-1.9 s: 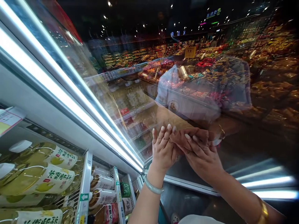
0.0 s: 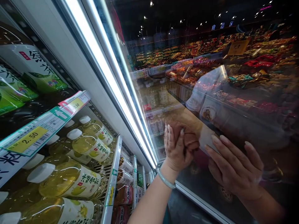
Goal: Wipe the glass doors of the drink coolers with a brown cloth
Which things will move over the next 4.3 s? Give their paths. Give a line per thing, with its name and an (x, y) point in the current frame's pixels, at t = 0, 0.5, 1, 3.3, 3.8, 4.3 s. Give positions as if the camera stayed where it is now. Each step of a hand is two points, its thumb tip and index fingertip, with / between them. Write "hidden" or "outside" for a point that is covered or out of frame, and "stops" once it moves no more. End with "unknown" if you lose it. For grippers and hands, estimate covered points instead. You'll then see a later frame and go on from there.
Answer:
brown cloth: (186, 138) (194, 143) (184, 139) (174, 146) (176, 156) (176, 149)
left hand: (193, 149)/(184, 132) (204, 154)/(193, 135) (190, 149)/(183, 134) (178, 151)/(171, 143) unknown

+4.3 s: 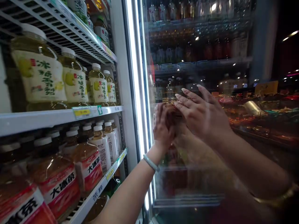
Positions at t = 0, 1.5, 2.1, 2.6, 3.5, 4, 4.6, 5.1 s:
brown cloth: (172, 116) (249, 130) (289, 135) hidden hidden hidden hidden hidden
left hand: (174, 125)/(170, 108) (230, 137)/(232, 108) (289, 155)/(291, 117) unknown
right hand: (182, 112)/(172, 103) (260, 139)/(248, 107) outside unknown

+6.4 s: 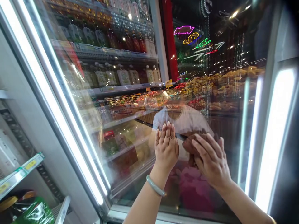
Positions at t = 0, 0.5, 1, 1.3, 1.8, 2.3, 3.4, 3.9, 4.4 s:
brown cloth: (195, 144) (183, 142) (170, 146) (159, 158) (154, 158) (149, 151) (121, 161) (115, 163) (110, 165)
left hand: (174, 139)/(173, 125) (161, 144)/(158, 130) (153, 149)/(150, 136) (145, 151)/(141, 138) (142, 153)/(139, 140) (136, 155)/(135, 142) (122, 159)/(118, 149) (117, 163)/(111, 154) (108, 166)/(105, 155)
right hand: (194, 148)/(190, 138) (182, 147)/(178, 136) (169, 153)/(167, 141) (159, 161)/(154, 150) (154, 160)/(150, 149) (149, 158)/(145, 146) (129, 165)/(120, 156) (120, 165)/(110, 158) (111, 167)/(106, 163)

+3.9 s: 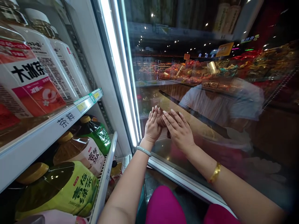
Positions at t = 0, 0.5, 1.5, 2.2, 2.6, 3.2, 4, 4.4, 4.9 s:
brown cloth: (162, 119) (154, 120) (176, 135) (200, 148) (221, 155) (279, 186) outside outside outside
left hand: (160, 120)/(159, 109) (150, 120)/(149, 109) (162, 138)/(159, 126) (194, 153)/(190, 140) (216, 168)/(218, 154) (252, 190)/(266, 174) outside outside outside
right hand: (169, 123)/(162, 112) (158, 122)/(152, 117) (179, 144)/(170, 135) (211, 158)/(201, 150) (233, 168)/(227, 157) (291, 195)/(285, 182) outside unknown

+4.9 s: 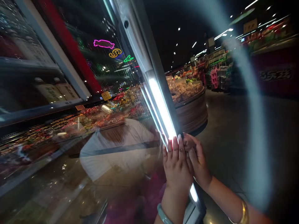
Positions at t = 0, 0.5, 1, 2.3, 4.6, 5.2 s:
brown cloth: (187, 144) (181, 120) (168, 80) (167, 89) hidden hidden
silver-framed glass cooler door: (79, 106) (79, 106) (79, 106) (79, 96) hidden hidden
left hand: (183, 151)/(179, 136) (177, 127)/(173, 111) (166, 92)/(155, 74) (166, 99)/(160, 86) unknown
right hand: (188, 142)/(185, 132) (182, 118)/(180, 110) (167, 76)/(171, 65) (165, 82)/(167, 85) unknown

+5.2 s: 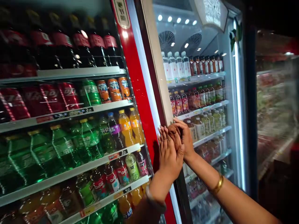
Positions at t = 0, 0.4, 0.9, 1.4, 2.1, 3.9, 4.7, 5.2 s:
brown cloth: (174, 137) (159, 124) (148, 99) (128, 80) (109, 84) (32, 85) hidden hidden
silver-framed glass cooler door: (208, 131) (185, 113) (185, 113) (185, 113) (185, 113) hidden hidden hidden
left hand: (181, 147)/(169, 131) (167, 127)/(154, 111) (156, 106)/(144, 89) (131, 82)/(121, 68) (94, 73)/(91, 56) (4, 80)/(10, 60) unknown
right hand: (173, 132)/(173, 125) (160, 116)/(157, 112) (149, 103)/(147, 90) (127, 84)/(121, 69) (103, 80)/(99, 66) (19, 79)/(25, 59) unknown

